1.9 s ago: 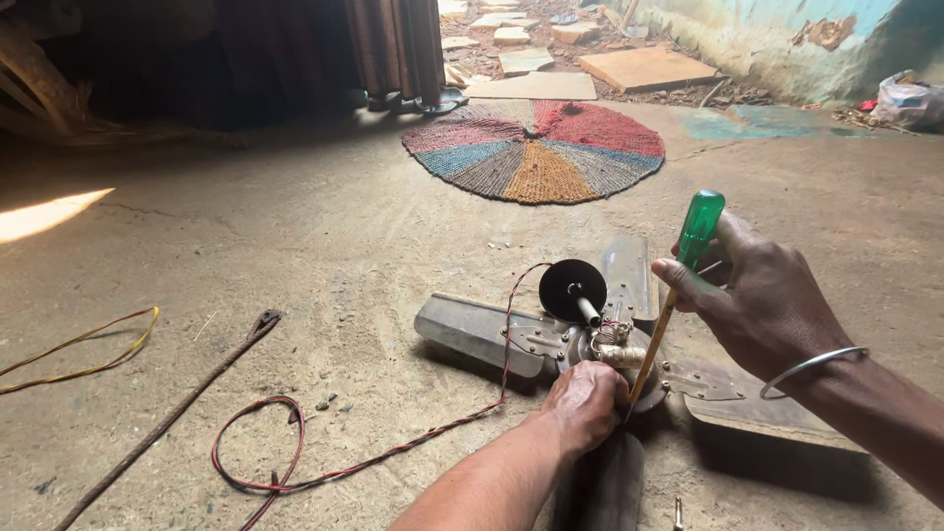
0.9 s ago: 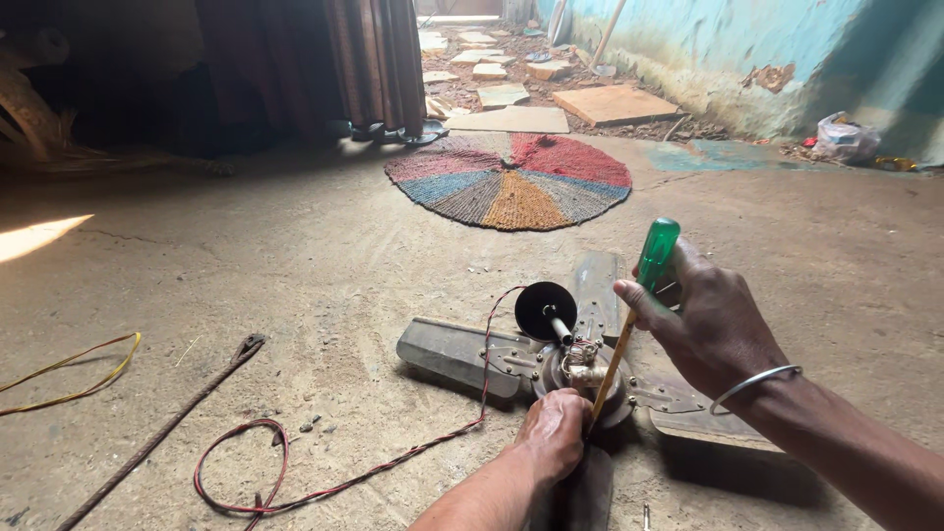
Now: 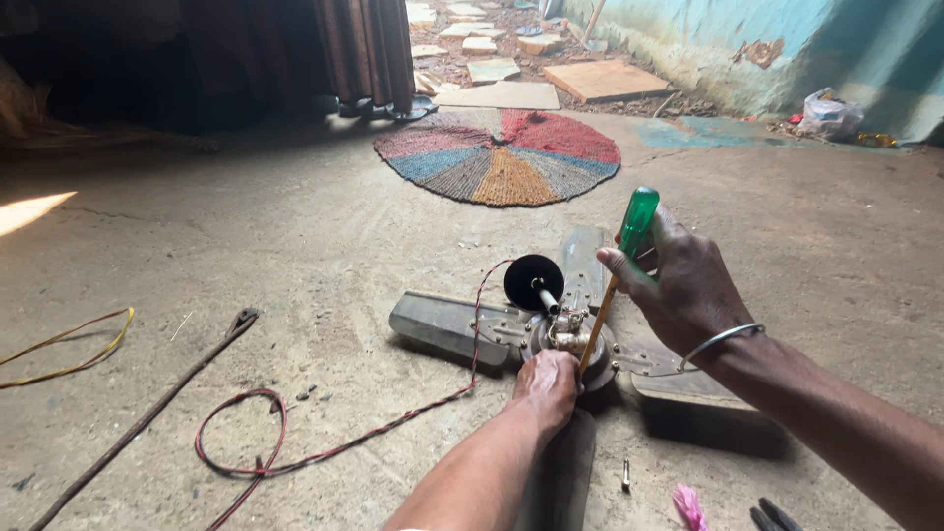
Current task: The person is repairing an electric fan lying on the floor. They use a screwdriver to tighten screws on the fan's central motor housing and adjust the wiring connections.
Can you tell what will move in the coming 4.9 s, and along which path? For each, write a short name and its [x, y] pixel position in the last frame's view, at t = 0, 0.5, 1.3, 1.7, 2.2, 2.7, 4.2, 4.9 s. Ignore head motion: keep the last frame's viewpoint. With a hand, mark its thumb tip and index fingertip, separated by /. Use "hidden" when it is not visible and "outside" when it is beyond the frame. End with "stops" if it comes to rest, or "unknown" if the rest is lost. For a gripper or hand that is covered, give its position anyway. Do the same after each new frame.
green-handled screwdriver: [612, 286] [616, 288] [634, 298] [629, 298] [638, 292] [636, 300] [629, 290] [648, 291]
right hand: [601, 258]/[630, 246] [607, 256]/[634, 244] [632, 234]/[655, 219] [632, 236]/[640, 225] [633, 225]/[648, 231] [626, 238]/[625, 226] [627, 234]/[638, 215] [669, 207]/[660, 210]

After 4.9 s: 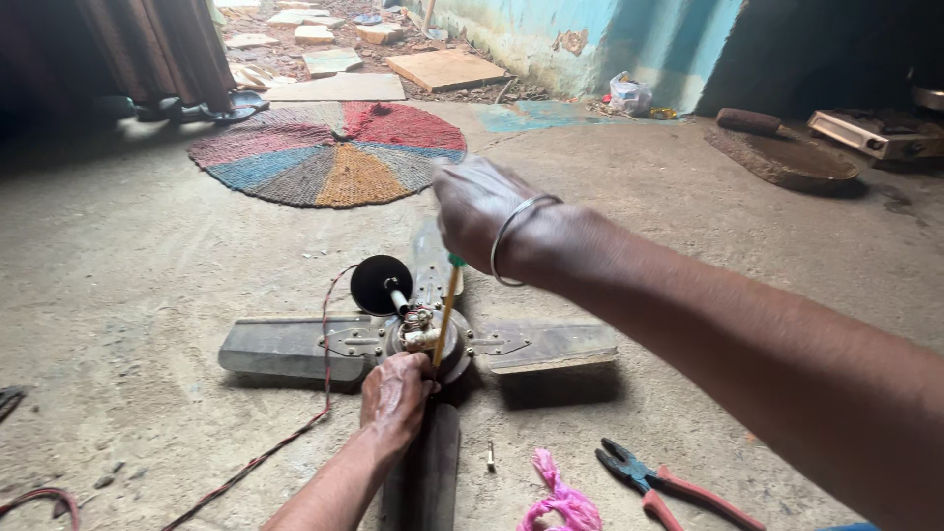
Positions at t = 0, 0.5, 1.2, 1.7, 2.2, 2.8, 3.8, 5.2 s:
right hand: [457, 198]/[453, 202] [429, 212]/[433, 207] [398, 247]/[430, 210] [416, 238]/[442, 211] [412, 230]/[430, 196] [424, 218]/[428, 202] [428, 222]/[456, 220] [434, 237]/[449, 233]

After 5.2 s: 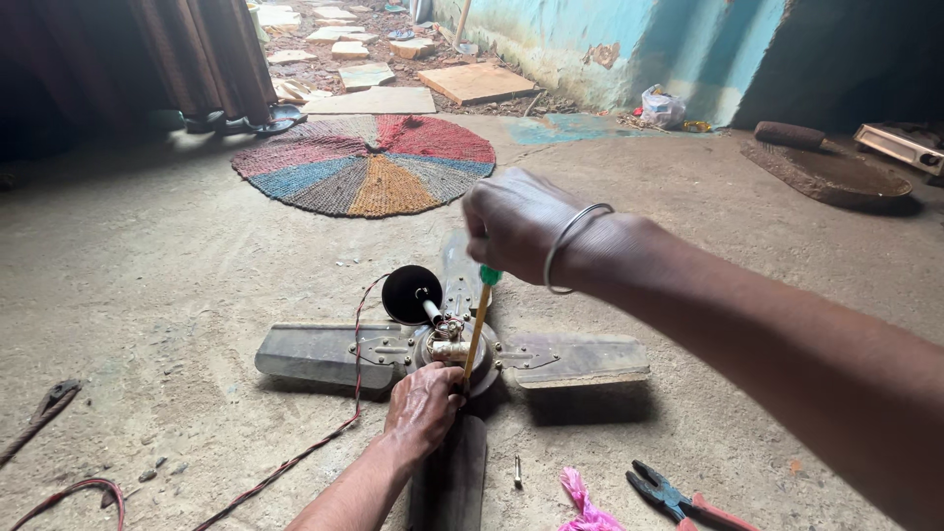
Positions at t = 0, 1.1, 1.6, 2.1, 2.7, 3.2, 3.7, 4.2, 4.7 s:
green-handled screwdriver: [485, 294] [474, 289] [467, 282] [449, 289] [437, 297] [433, 307] [439, 306] [439, 307] [415, 329]
left hand: [461, 397]/[461, 376] [461, 396]/[453, 389] [444, 395]/[432, 395] [431, 401]/[427, 402] [421, 405]/[429, 394] [420, 400]/[429, 393] [423, 396]/[431, 394] [417, 370]/[437, 395] [425, 369]/[435, 390]
right hand: [472, 254]/[486, 250] [468, 250]/[476, 242] [452, 219]/[473, 211] [424, 242]/[444, 236] [412, 252]/[434, 251] [427, 265]/[429, 249] [411, 273]/[449, 270] [429, 260]/[464, 248] [375, 302]/[418, 295]

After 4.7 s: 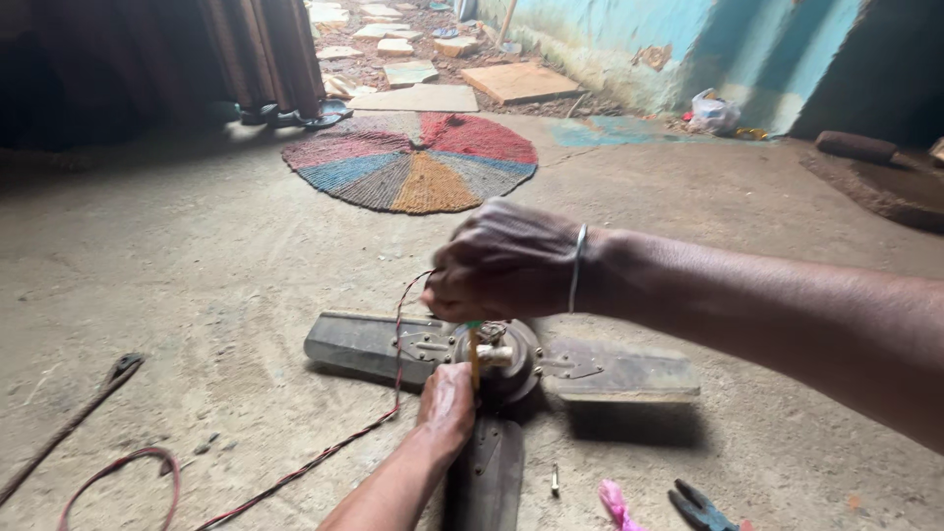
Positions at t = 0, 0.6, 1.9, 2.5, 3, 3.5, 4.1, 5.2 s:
green-handled screwdriver: [472, 324] [479, 296] [479, 297] [486, 292] [490, 291] stops
right hand: [434, 296]/[477, 291] [465, 275]/[465, 248] [469, 257]/[458, 235] [468, 242]/[502, 243] [474, 234]/[509, 242] [480, 238]/[486, 233] [480, 238]/[498, 226] [465, 246]/[515, 245]

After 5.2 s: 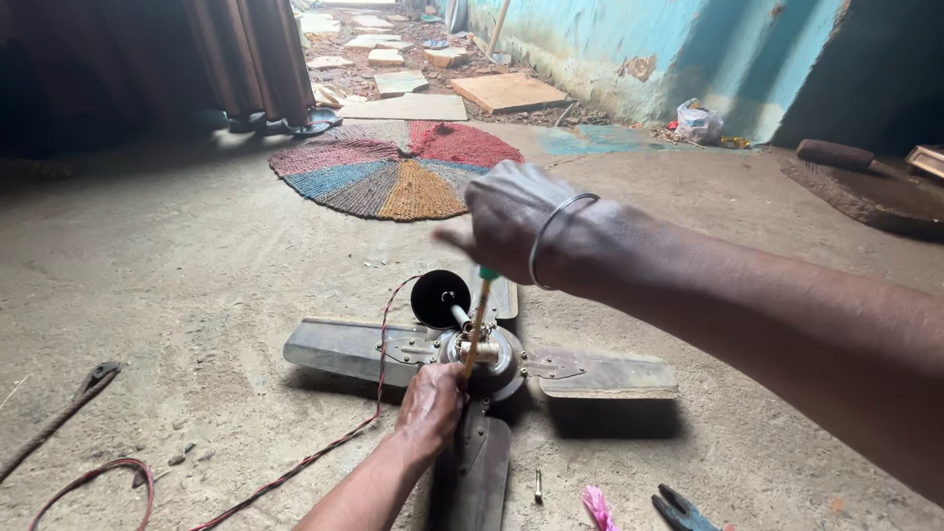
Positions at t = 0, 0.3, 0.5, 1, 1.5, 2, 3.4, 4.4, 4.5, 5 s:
green-handled screwdriver: [485, 289] [477, 287] [487, 286] [494, 285] [485, 292] [481, 288] [478, 288] [490, 249] [493, 245] [500, 250]
left hand: [453, 365]/[471, 391] [459, 363]/[478, 390] [455, 365]/[479, 383] [457, 367]/[469, 391] [458, 367]/[475, 390] [463, 376]/[479, 382] [466, 375]/[484, 374] [464, 390]/[461, 389] [460, 394]/[460, 392] [445, 383]/[459, 383]
right hand: [455, 244]/[506, 242] [445, 247]/[456, 216] [479, 225]/[508, 236] [487, 260]/[496, 244] [474, 263]/[463, 237] [475, 256]/[465, 238] [460, 256]/[462, 218] [487, 207]/[490, 198] [491, 205]/[493, 193] [498, 213]/[499, 202]

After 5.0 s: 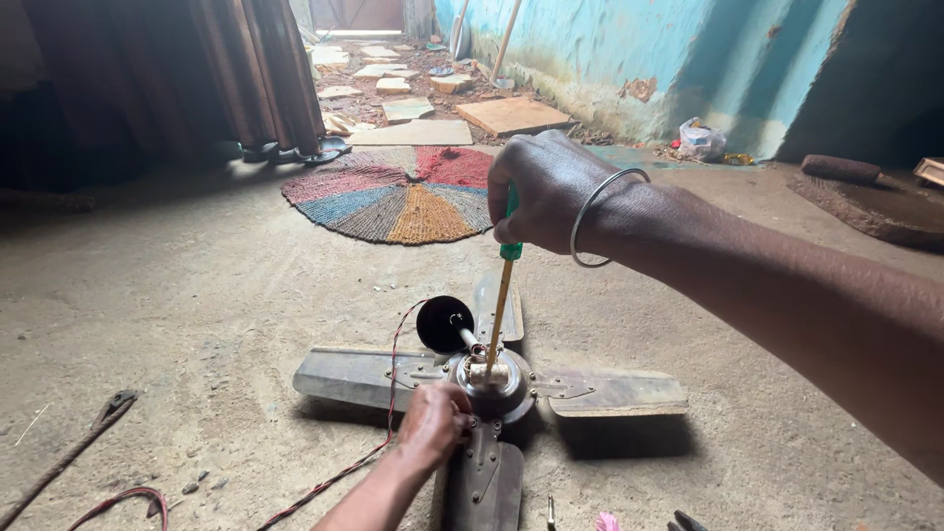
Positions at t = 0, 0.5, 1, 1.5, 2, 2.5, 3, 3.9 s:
green-handled screwdriver: [507, 273] [498, 308] [503, 305] [512, 307] [526, 300] [521, 299] [522, 301] [534, 328]
left hand: [455, 407]/[469, 407] [472, 391]/[499, 400] [488, 404]/[487, 400] [485, 392]/[505, 407] [497, 395]/[506, 413] [501, 421]/[493, 414] [492, 399]/[493, 413] [541, 348]/[548, 355]
right hand: [504, 237]/[505, 226] [485, 252]/[502, 229] [493, 230]/[504, 201] [496, 232]/[504, 201] [501, 223]/[504, 197] [504, 220]/[506, 192] [505, 223]/[506, 192] [498, 227]/[514, 187]

